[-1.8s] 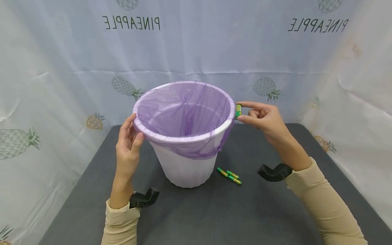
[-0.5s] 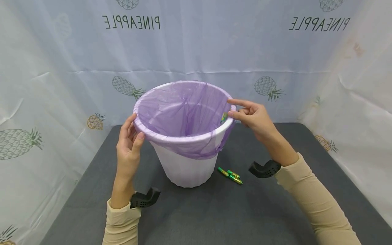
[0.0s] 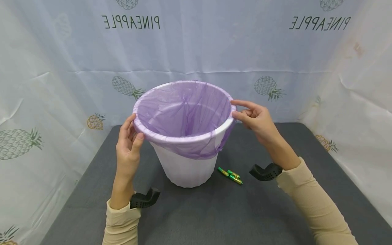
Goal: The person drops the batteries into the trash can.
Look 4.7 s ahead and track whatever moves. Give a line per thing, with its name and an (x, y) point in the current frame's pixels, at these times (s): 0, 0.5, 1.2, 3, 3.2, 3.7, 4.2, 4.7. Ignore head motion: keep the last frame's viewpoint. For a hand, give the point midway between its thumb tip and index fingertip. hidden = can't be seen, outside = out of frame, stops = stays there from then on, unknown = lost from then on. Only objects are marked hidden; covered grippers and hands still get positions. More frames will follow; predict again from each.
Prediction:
right hand: (232, 108) (240, 115) (244, 131) (238, 170) stops

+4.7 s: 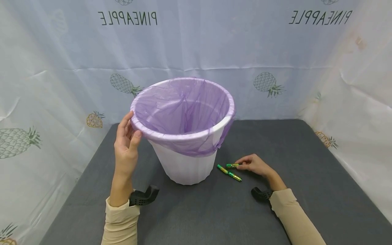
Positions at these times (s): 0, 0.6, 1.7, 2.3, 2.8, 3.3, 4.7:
green and gold battery: (233, 165) (234, 163) (238, 146) (242, 136) (246, 126) (249, 119) (234, 106)
right hand: (237, 168) (238, 165) (244, 148) (248, 140) (253, 130) (256, 123) (240, 109)

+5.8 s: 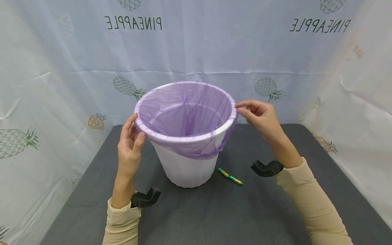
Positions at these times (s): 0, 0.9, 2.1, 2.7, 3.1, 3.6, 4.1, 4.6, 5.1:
right hand: (239, 109) (247, 127) (245, 152) (240, 168) (240, 177) (240, 181) stops

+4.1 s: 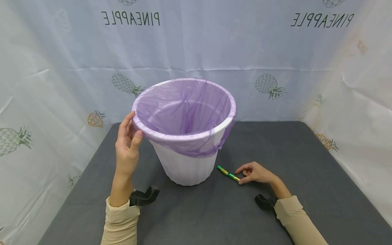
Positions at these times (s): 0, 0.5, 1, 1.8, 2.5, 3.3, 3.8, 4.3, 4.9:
green and gold battery: (235, 178) (234, 177) (236, 177) (236, 175) (238, 168) (241, 158) (244, 148) (246, 140) (248, 131)
right hand: (239, 181) (239, 181) (241, 181) (242, 178) (242, 172) (246, 161) (251, 151) (253, 144) (254, 134)

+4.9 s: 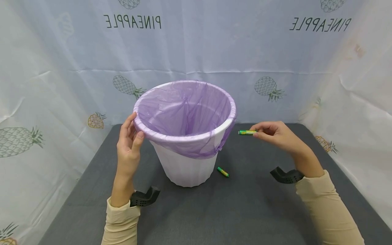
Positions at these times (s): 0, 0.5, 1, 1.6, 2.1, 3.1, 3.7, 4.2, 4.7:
green and gold battery: (247, 133) (248, 125) (249, 117) (242, 110) (233, 107) hidden hidden hidden hidden
right hand: (254, 136) (255, 128) (255, 120) (249, 114) (241, 109) (244, 114) (244, 126) (242, 138) (240, 148)

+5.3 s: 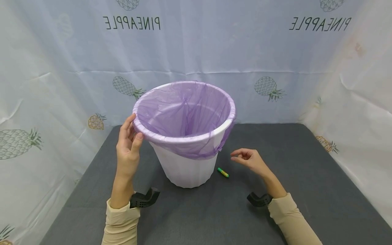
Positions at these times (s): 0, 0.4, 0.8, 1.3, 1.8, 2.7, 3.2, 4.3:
green and gold battery: (223, 173) (223, 173) (223, 173) (223, 173) (223, 172) (224, 172) (226, 168) (233, 155)
right hand: (234, 159) (232, 164) (229, 170) (227, 175) (226, 176) (228, 175) (230, 172) (238, 159)

